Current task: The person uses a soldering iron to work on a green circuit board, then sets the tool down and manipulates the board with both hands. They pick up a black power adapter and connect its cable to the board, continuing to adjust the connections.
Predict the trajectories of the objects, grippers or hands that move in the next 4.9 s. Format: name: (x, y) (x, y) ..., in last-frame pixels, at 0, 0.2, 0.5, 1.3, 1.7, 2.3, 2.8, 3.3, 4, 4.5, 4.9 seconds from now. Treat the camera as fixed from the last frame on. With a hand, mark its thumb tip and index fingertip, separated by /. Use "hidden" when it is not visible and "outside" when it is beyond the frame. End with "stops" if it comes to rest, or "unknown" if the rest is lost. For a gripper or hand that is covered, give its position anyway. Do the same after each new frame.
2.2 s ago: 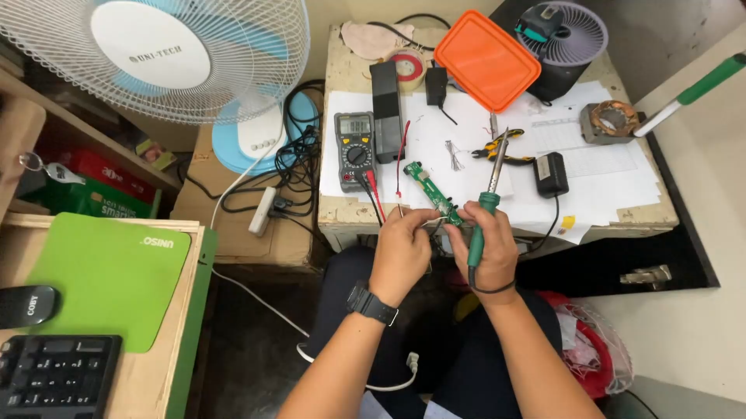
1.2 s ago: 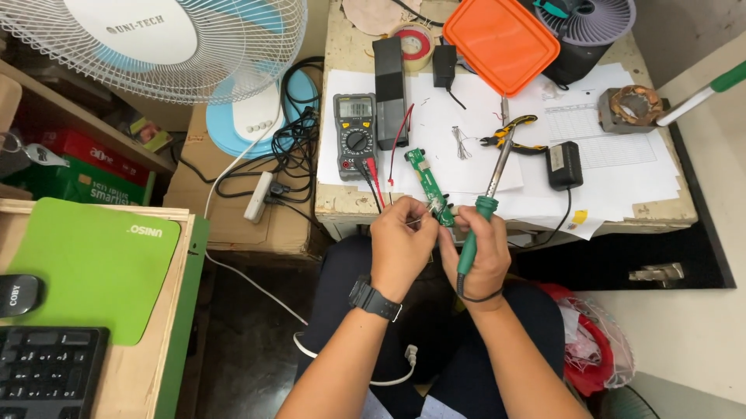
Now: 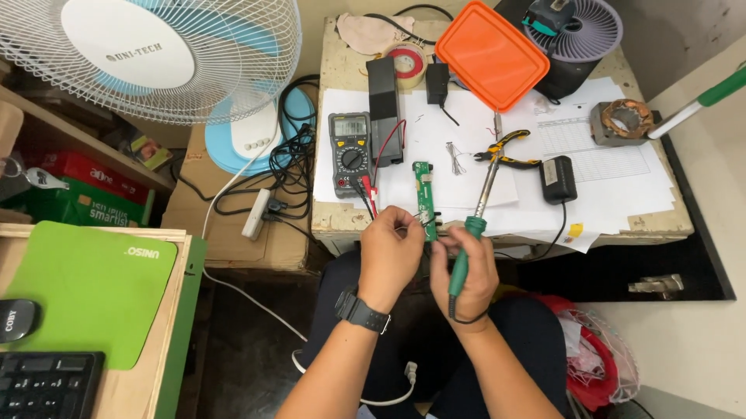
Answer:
green soldering iron: (474, 228) (500, 226) (502, 229) (536, 198) (519, 196) (506, 177) (501, 178) stops
right hand: (441, 242)/(452, 227) (467, 238)/(479, 224) (474, 246)/(479, 233) (545, 191)/(540, 191) (528, 183)/(526, 190) (509, 161)/(505, 173) (504, 162)/(501, 174) stops

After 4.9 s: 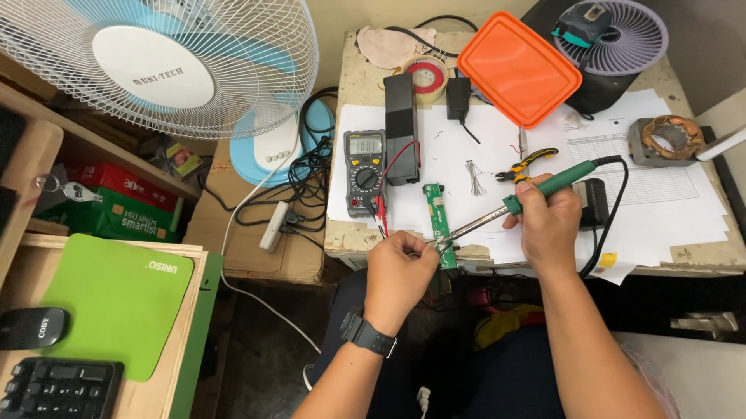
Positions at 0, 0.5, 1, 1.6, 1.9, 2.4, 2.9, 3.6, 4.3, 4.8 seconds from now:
green soldering iron: (519, 200) (518, 200) (518, 200) (529, 199) (530, 200) (531, 202) (534, 198) (599, 200) outside outside
right hand: (521, 184)/(517, 197) (521, 184)/(518, 197) (521, 184)/(518, 197) (535, 180)/(531, 193) (537, 182)/(532, 195) (536, 182)/(532, 196) (542, 182)/(539, 195) (612, 189)/(607, 199) outside (695, 104)/(732, 110)

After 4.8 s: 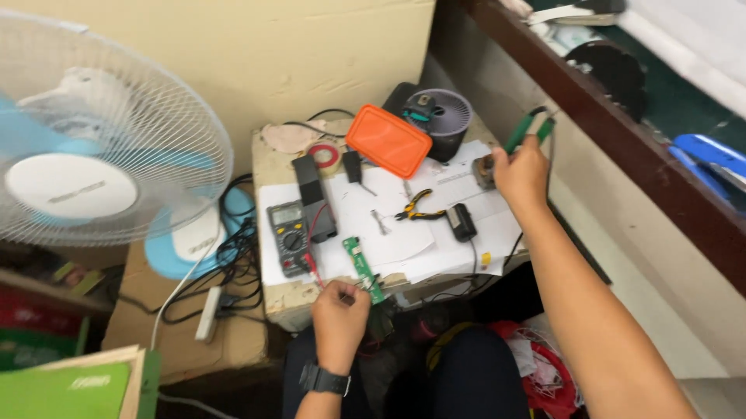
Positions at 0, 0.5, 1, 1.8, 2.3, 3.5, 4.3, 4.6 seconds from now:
green soldering iron: (514, 141) (507, 157) stops
green circuit board: (364, 270) (364, 270) (370, 270) (386, 273) (369, 294) (373, 298) (369, 312) (361, 320)
left hand: (358, 294)/(357, 299) (356, 293)/(356, 296) (362, 298)/(363, 296) (365, 317)/(365, 308) (340, 320)/(325, 300) (358, 324)/(337, 299) (341, 315)/(324, 291) (331, 316)/(315, 289)
right hand: (497, 148)/(516, 148) (391, 309)/(393, 295) (392, 296)/(392, 287) (420, 308)/(420, 279) (407, 325)/(400, 296) (411, 323)/(408, 296) (410, 334)/(409, 320) (412, 329)/(403, 294)

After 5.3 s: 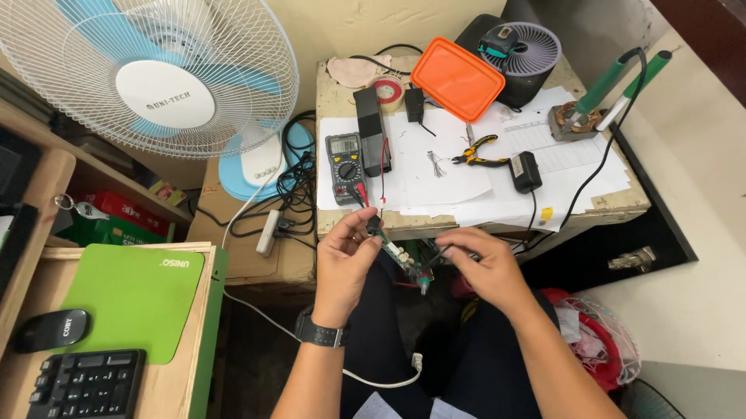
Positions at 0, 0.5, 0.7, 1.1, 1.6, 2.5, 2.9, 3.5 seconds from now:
green circuit board: (399, 254) (406, 220) (414, 235) (428, 249) (430, 246) (440, 210) (440, 199) (440, 200)
left hand: (382, 240)/(372, 210) (368, 219)/(357, 208) (380, 225)/(376, 206) (398, 239)/(393, 211) (401, 240)/(399, 214) (407, 232)/(401, 208) (409, 222)/(402, 199) (411, 223)/(404, 201)
right hand: (447, 251)/(438, 243) (439, 294)/(437, 282) (447, 292)/(447, 267) (481, 262)/(462, 242) (447, 279)/(458, 242) (471, 217)/(484, 196) (473, 202)/(481, 185) (470, 208)/(484, 180)

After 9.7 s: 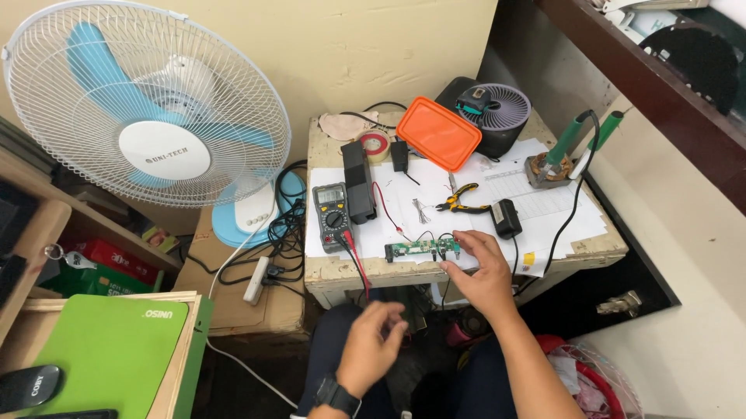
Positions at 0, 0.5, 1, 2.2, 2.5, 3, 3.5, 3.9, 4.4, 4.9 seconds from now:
left hand: (403, 322)/(405, 308) (393, 266)/(390, 235) (395, 267)/(391, 242) (397, 266)/(391, 244) (396, 265)/(391, 245) (396, 265)/(391, 246) (397, 266)/(392, 246) (396, 266)/(392, 247) (401, 273)/(396, 249) (401, 263)/(393, 243)
right hand: (444, 262)/(454, 234) (443, 265)/(457, 234) (444, 265)/(457, 235) (445, 263)/(457, 234) (446, 262)/(457, 234) (446, 262)/(457, 234) (446, 262)/(457, 234) (446, 262)/(456, 235) (449, 260)/(458, 232) (480, 292)/(483, 279)

